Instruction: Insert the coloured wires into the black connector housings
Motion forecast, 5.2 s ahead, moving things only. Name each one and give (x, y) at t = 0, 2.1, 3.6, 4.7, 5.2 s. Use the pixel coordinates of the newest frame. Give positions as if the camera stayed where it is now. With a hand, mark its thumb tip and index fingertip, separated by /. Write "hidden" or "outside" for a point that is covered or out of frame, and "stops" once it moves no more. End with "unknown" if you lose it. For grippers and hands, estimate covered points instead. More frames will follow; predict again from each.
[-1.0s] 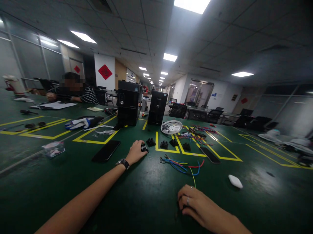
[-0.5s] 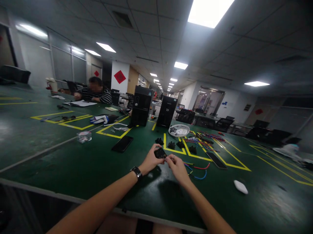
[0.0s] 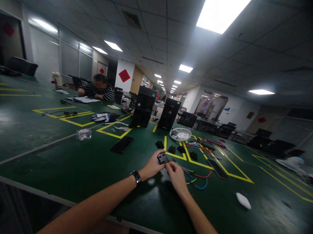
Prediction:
black connector housing: (162, 159) hidden (150, 145) stops
black connector housing: (160, 144) (160, 144) (166, 158) stops
yellow-green wire: (190, 172) (204, 171) (209, 178) stops
blue wire: (188, 164) (188, 164) (200, 177) (196, 174) (197, 174)
right hand: (167, 163)/(166, 169) (185, 160)/(185, 163) (172, 163)/(171, 169) stops

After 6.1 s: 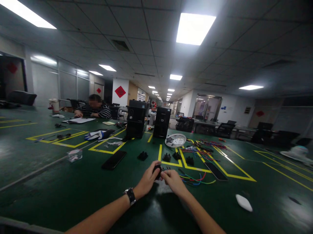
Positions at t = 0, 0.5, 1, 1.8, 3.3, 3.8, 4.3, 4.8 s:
black connector housing: (157, 171) (152, 152) (155, 155) (153, 157) stops
black connector housing: (167, 157) (167, 157) (167, 157) (167, 156) (159, 164) (162, 160) (162, 158) (162, 157)
yellow-green wire: (205, 182) (205, 182) (205, 182) (198, 179) (186, 179) (190, 179) (194, 179) (188, 176)
blue wire: (188, 179) (191, 183) (168, 186) (168, 186) (168, 186) (168, 186) (168, 186) (163, 190)
left hand: (159, 169)/(162, 163) (149, 148)/(152, 147) (158, 150)/(157, 148) (172, 163)/(168, 154) (164, 161)/(162, 156) (158, 154)/(159, 149) unknown
right hand: (162, 173)/(161, 182) (164, 172)/(163, 179) (183, 170)/(183, 170) (176, 161)/(175, 163) (165, 168)/(166, 170) (168, 165)/(167, 167) (172, 166)/(171, 169) (163, 196)/(162, 189)

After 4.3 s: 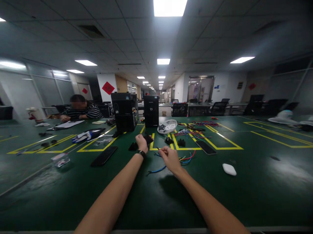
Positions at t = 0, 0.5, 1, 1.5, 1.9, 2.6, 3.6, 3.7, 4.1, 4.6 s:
black connector housing: (169, 140) (169, 140) (170, 140) (162, 141) (150, 155) (148, 156) (142, 151) (142, 154) (141, 139) (167, 141)
green wire: hidden hidden hidden (167, 167) (155, 170) (154, 169) (153, 167) (153, 167) (153, 167) hidden
right hand: (159, 151)/(159, 154) (153, 180)/(152, 173) (154, 173)/(153, 172) (159, 150)/(157, 151) (157, 154)/(156, 150) (156, 155)/(154, 155) (153, 157)/(150, 158) (153, 158)/(149, 162) (161, 149)/(158, 150) (157, 166)/(156, 164)

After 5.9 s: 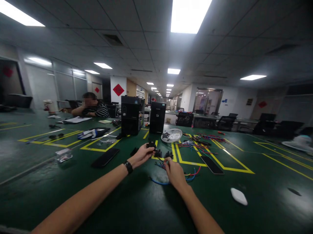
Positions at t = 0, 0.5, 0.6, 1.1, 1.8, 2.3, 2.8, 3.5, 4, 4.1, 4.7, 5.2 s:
black connector housing: (151, 147) (147, 161) (147, 161) (148, 160) (147, 161) (147, 161) (147, 160) (141, 158) (141, 161) (143, 159) (167, 138) (175, 151)
yellow-green wire: (192, 174) (157, 162) (157, 161) (179, 177) (179, 179) (179, 179) (179, 179) (175, 181) (174, 184) (152, 164) (174, 183) (174, 183)
left hand: (155, 149)/(152, 146) (154, 167)/(148, 155) (154, 166)/(148, 155) (153, 163)/(148, 156) (150, 164)/(147, 157) (150, 163)/(147, 157) (152, 162)/(147, 157) (147, 160)/(145, 154) (138, 152)/(143, 151) (140, 150)/(143, 151) (178, 144)/(171, 139) (182, 153)/(179, 152)
right hand: (165, 163)/(165, 163) (160, 164)/(157, 157) (159, 164)/(156, 158) (158, 165)/(154, 157) (157, 166)/(153, 158) (157, 166)/(153, 158) (157, 167)/(153, 159) (149, 175)/(145, 165) (150, 171)/(146, 167) (151, 168)/(147, 165) (146, 182)/(143, 178) (157, 175)/(162, 167)

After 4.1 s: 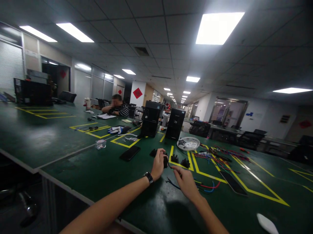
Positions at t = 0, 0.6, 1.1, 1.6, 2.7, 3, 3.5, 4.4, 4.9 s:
black connector housing: (153, 153) (153, 153) (153, 153) (153, 153) (153, 156) (159, 160) (165, 164) (167, 168) (167, 166)
black connector housing: (165, 161) (187, 145) (192, 160) (190, 163) stops
yellow-green wire: (172, 167) (193, 191) (193, 191) (193, 191) hidden hidden hidden hidden hidden
left hand: (163, 152)/(165, 153) (197, 153)/(189, 147) (200, 164)/(196, 161) (192, 156)/(189, 156) (157, 163)/(156, 152) (166, 164)/(160, 154) (168, 162)/(167, 157) (169, 166)/(170, 160) (169, 165)/(171, 159)
right hand: (173, 171)/(168, 167) (166, 183)/(163, 178) (175, 179)/(179, 172) (166, 185)/(167, 177) (181, 171)/(176, 168) (183, 167)/(177, 166) (175, 171)/(172, 162) (174, 174)/(169, 164) (173, 176)/(167, 166)

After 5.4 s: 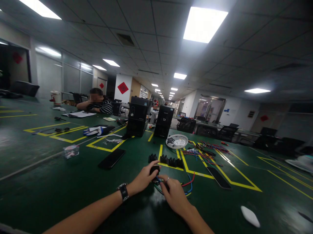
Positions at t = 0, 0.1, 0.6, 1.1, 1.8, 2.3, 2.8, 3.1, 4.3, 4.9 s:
black connector housing: (155, 171) (154, 169) (150, 166) (143, 163) (142, 155) stops
black connector housing: (153, 158) (153, 158) (153, 158) (153, 158) (153, 158) (153, 159) (152, 163) (157, 170) (159, 173) (155, 165)
left hand: (158, 170)/(161, 161) (158, 169)/(159, 159) (151, 158)/(153, 156) (145, 159)/(145, 154) (142, 145)/(144, 149) (153, 154)/(152, 149) (158, 170)/(156, 158) (163, 179)/(161, 164) (162, 167)/(162, 159) (159, 162)/(159, 154)
right hand: (162, 182)/(156, 176) (162, 183)/(156, 175) (162, 179)/(158, 181) (156, 181)/(152, 180) (172, 173)/(169, 166) (166, 180)/(165, 181) (170, 171)/(167, 169) (166, 175)/(162, 170) (166, 177)/(160, 171) (165, 176)/(161, 177)

